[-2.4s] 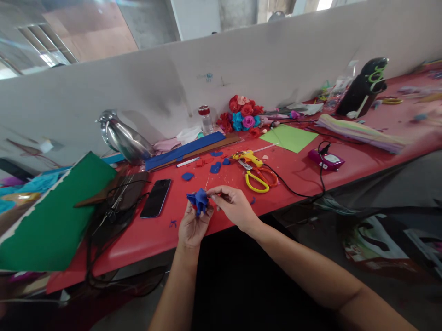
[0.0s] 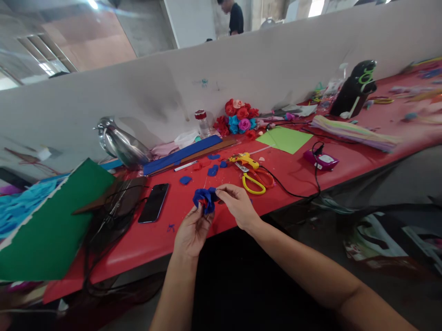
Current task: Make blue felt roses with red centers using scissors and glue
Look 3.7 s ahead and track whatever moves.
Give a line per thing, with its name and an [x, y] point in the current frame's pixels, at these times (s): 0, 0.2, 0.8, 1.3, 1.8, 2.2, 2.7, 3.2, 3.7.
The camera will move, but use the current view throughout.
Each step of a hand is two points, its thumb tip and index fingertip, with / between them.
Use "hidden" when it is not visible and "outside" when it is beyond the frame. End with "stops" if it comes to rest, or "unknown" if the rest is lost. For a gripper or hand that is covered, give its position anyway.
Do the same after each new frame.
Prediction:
right hand: [215, 191]/[214, 195] [215, 191]/[214, 195] [215, 191]/[212, 194] [215, 192]/[211, 195] [215, 194]/[211, 193] [213, 203]/[212, 197] [213, 201]/[210, 199] [210, 200]/[210, 200] [212, 198]/[213, 200]

